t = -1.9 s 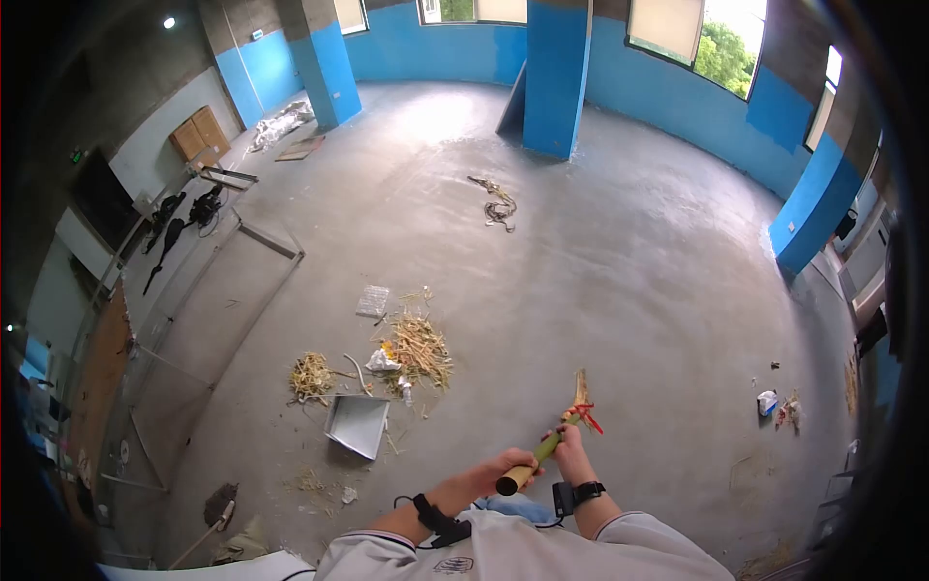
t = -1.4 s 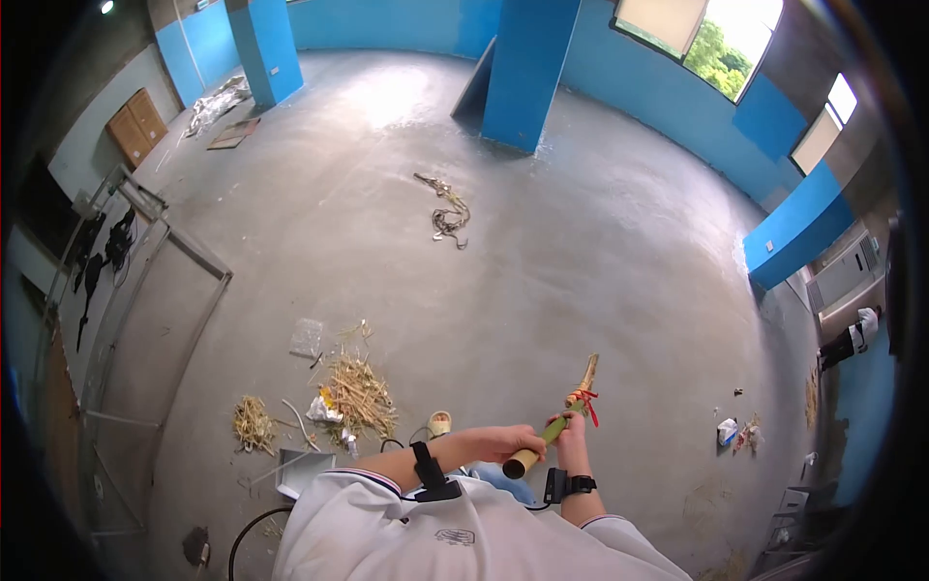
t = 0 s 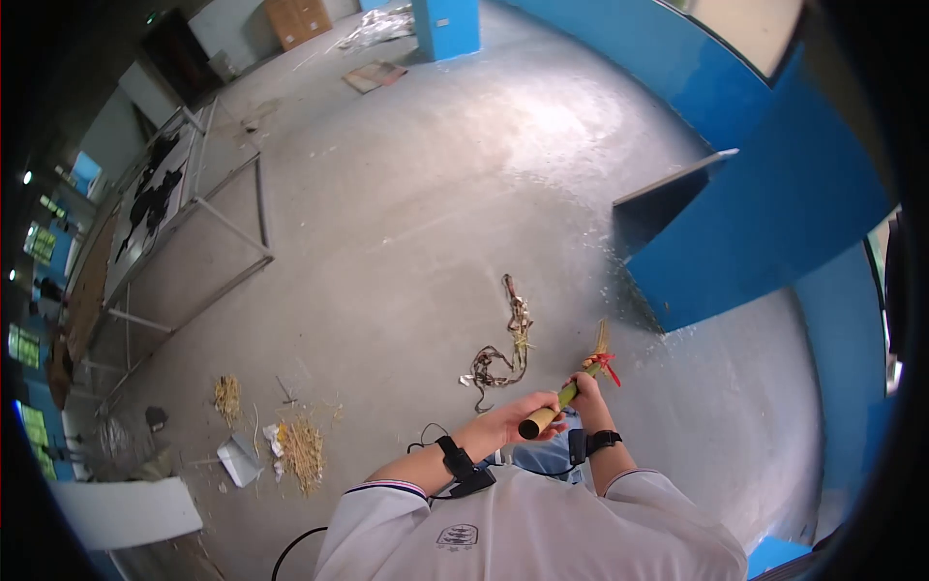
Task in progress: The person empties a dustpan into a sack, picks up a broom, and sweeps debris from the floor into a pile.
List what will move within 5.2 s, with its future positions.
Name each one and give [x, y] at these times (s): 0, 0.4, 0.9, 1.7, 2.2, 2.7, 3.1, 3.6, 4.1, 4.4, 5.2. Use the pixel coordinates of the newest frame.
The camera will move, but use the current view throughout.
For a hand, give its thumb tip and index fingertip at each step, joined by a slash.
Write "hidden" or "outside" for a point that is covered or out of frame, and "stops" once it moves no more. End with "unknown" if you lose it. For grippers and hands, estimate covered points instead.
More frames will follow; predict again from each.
straw broom with bamboo handle: [584, 379] [574, 304] [545, 362] [409, 486] [296, 567] outside [251, 562] [271, 502] [257, 570] outside outside
tangled brown patterned rope: [505, 353] [505, 353] [506, 351] [469, 353] [334, 430] [290, 525] [306, 510] [306, 510] [306, 510] [286, 532] [288, 552]
large bunch of loose straw: [302, 450] [302, 450] [302, 450] [302, 450] [302, 450] [261, 510] [256, 498] [256, 498] [241, 532] [231, 561] [266, 536]
large crumpled white paper: [273, 437] [273, 437] [273, 437] [273, 437] [273, 437] [273, 437] [273, 437] [273, 437] [207, 521] [211, 559] [270, 502]
small orange packet: [282, 432] [282, 432] [282, 432] [282, 432] [282, 432] [282, 432] [282, 432] [282, 432] [210, 519] [282, 433] [282, 433]
left hand: [558, 404]/[561, 408] [578, 375]/[578, 376] [545, 445]/[550, 446] [381, 560]/[390, 554] outside outside outside [268, 566]/[273, 563] outside outside outside
right hand: [569, 379]/[569, 379] [562, 334]/[564, 337] [537, 368]/[542, 363] [421, 491]/[424, 489] [319, 572]/[323, 567] outside [273, 562]/[276, 561] [300, 502]/[305, 500] [286, 576]/[295, 573] outside outside

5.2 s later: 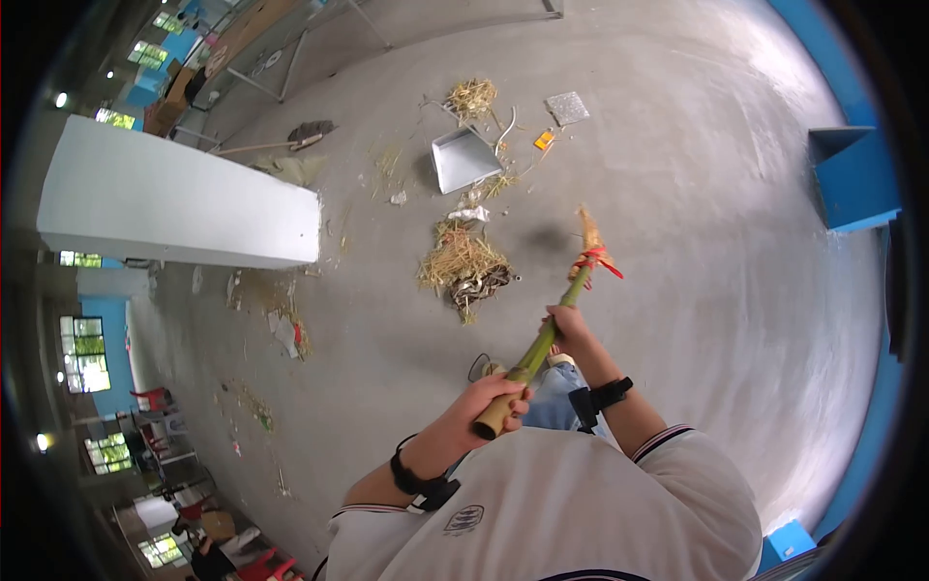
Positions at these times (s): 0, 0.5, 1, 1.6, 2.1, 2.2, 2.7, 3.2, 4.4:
straw broom with bamboo handle: [570, 296] [462, 325] [309, 345] [325, 358] [419, 395] [405, 396] [275, 386] [241, 391] [232, 410]
tangled brown patterned rope: [480, 286] [480, 286] [379, 320] [356, 328] [356, 328] [356, 328] [318, 334] hidden [239, 364]
large bunch of loose straw: [457, 257] [457, 257] [286, 294] [357, 270] stops
left hand: [517, 384]/[525, 381] [401, 397]/[409, 396] [272, 407]/[278, 406] [270, 426]/[283, 421] [370, 429]/[380, 430] [356, 428]/[365, 430] [239, 427]/[247, 424] [221, 437]/[226, 433] [211, 443]/[218, 439]
right hand: [548, 306]/[551, 309] [462, 340]/[467, 337] [320, 363]/[325, 361] [340, 361]/[345, 361] [441, 384]/[448, 384] [427, 388]/[432, 388] [291, 392]/[295, 392] [257, 397]/[262, 396] [251, 411]/[255, 411]

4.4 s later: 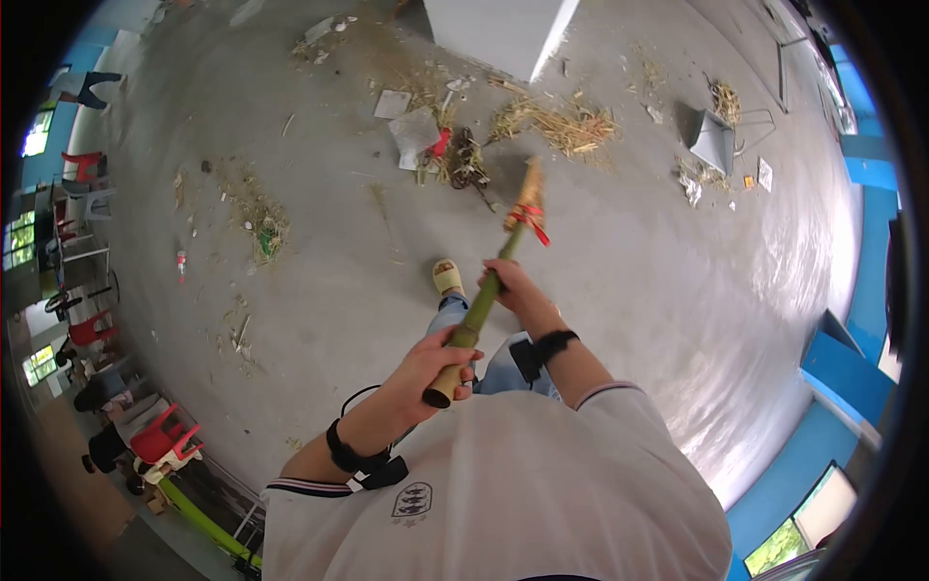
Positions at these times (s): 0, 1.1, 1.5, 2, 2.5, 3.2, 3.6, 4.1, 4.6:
straw broom with bamboo handle: [505, 254] [361, 303] [402, 287] [438, 130] [363, 216] [453, 131] [524, 112] [584, 104] [503, 172]
tangled brown patterned rope: [466, 160] [466, 160] [466, 160] [391, 136] [455, 112] stops
left hand: [473, 354]/[481, 337] [363, 292]/[367, 297] [427, 262]/[426, 269] [486, 107]/[481, 112] [410, 181]/[407, 192] [497, 109]/[494, 134] [566, 84]/[549, 118] [610, 101]/[612, 99] [462, 184]/[486, 177]
right hand: [485, 260]/[489, 262] [360, 294]/[366, 305] [449, 260]/[453, 274] [494, 94]/[485, 119] [453, 116]/[440, 157] [535, 57]/[518, 90] [684, 58]/[657, 69] [597, 107]/[581, 106] [526, 177]/[525, 188]

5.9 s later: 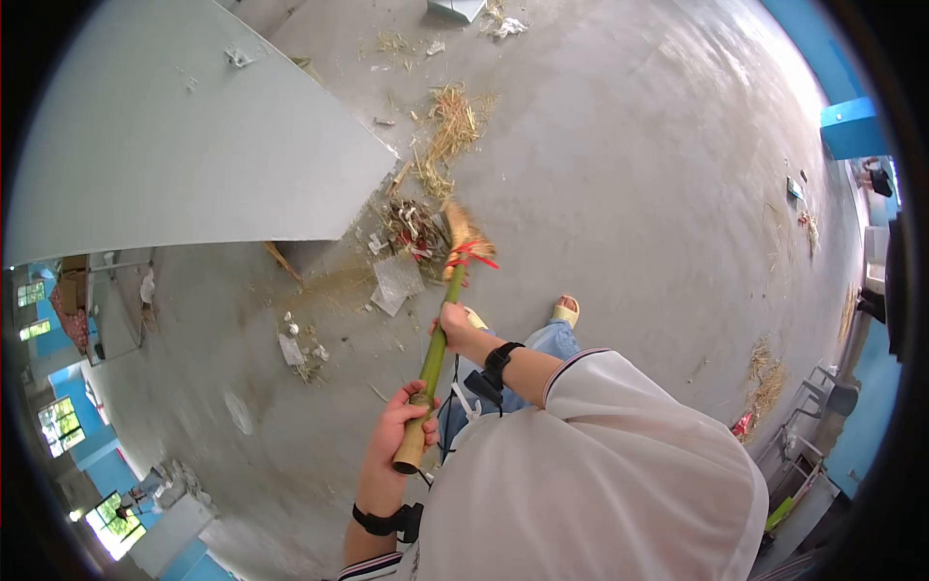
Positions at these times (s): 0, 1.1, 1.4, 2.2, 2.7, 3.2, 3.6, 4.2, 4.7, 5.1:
straw broom with bamboo handle: [454, 290] [606, 267] [536, 277] [683, 157] [638, 9] outside outside outside [527, 57] [527, 40]
tangled brown patterned rope: [415, 229] [415, 229] [501, 190] [405, 232] stops
large bunch of loose straw: [451, 123] [451, 123] [451, 123] [451, 123] [451, 123] [451, 123] [451, 123] [451, 123] [461, 59] [462, 48]
large crumpled white paper: [508, 26] [508, 26] [508, 26] [508, 26] [508, 26] [508, 26] [508, 26] [507, 27] [491, 58] [472, 98]
left hand: [423, 409]/[421, 386] [594, 371]/[587, 345] [603, 369]/[580, 348] [660, 251]/[649, 238] [575, 37]/[561, 42] [558, 0]/[541, 8] outside outside/[579, 8] [627, 78]/[614, 98] [635, 43]/[612, 57]
right hand: [446, 307]/[444, 306] [564, 294]/[564, 295] [493, 305]/[490, 305] [638, 175]/[637, 180] [612, 44]/[620, 47] outside outside [546, 20]/[551, 11] [527, 102]/[542, 115] [519, 88]/[526, 114]

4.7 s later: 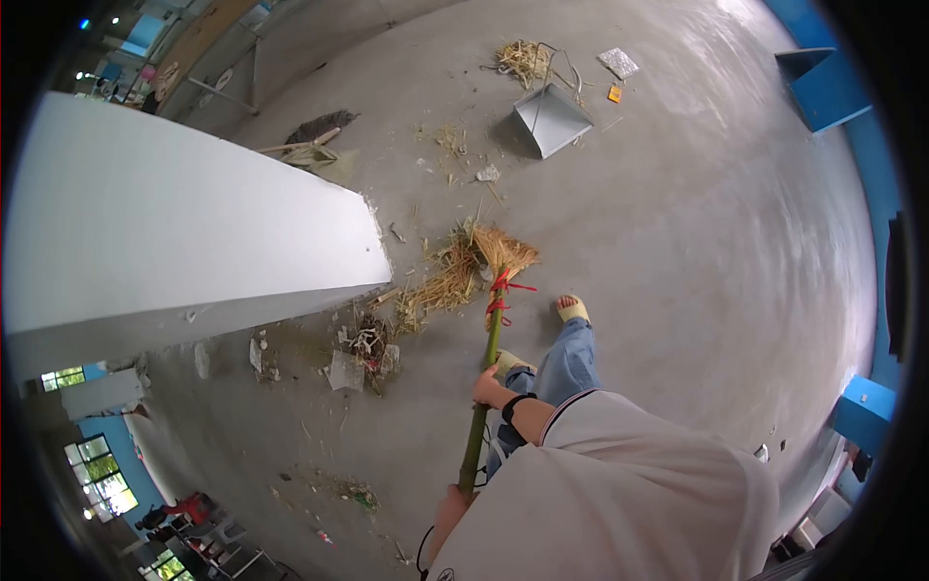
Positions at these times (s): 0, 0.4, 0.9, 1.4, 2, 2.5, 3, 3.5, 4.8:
straw broom with bamboo handle: [492, 340] [464, 371] [630, 263] [540, 318] [373, 463] [384, 390] [427, 291] [393, 376] [426, 385]
large bunch of loose straw: [449, 279] [434, 297] [455, 280] [455, 280] [332, 396] [393, 321] stops
large crumpled white paper: [523, 235] [466, 286] [473, 276] stops
left hand: [480, 494]/[459, 494] [428, 541]/[405, 531] [592, 387]/[582, 381] [495, 453]/[487, 444] [368, 555]/[363, 550] [354, 505]/[356, 494] [411, 411]/[410, 411] [387, 507]/[386, 503] [423, 489]/[427, 482]
right hand: [473, 368]/[486, 376] [447, 384]/[445, 399] [604, 292]/[610, 287] [507, 362]/[514, 367] [375, 481]/[382, 482] [382, 415]/[397, 408] [426, 341]/[432, 343] [385, 431]/[393, 435] [427, 412]/[448, 402]

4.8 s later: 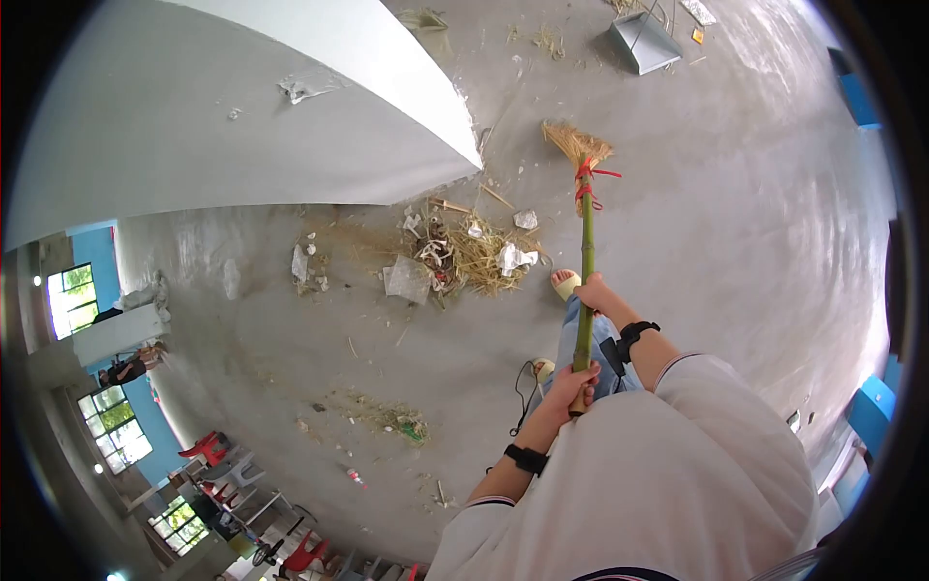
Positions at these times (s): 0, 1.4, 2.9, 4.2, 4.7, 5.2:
straw broom with bamboo handle: [588, 244] [550, 387] [492, 472] [648, 477] [770, 376] [867, 214]
left hand: [594, 375]/[593, 368] [507, 479]/[507, 473] outside [763, 520]/[776, 498] [862, 388]/[869, 392] [862, 187]/[867, 180]
right hand: [572, 287]/[591, 278] [541, 385]/[544, 383] [489, 477]/[489, 476] [683, 485]/[682, 487] [787, 367]/[785, 366] [845, 195]/[837, 200]

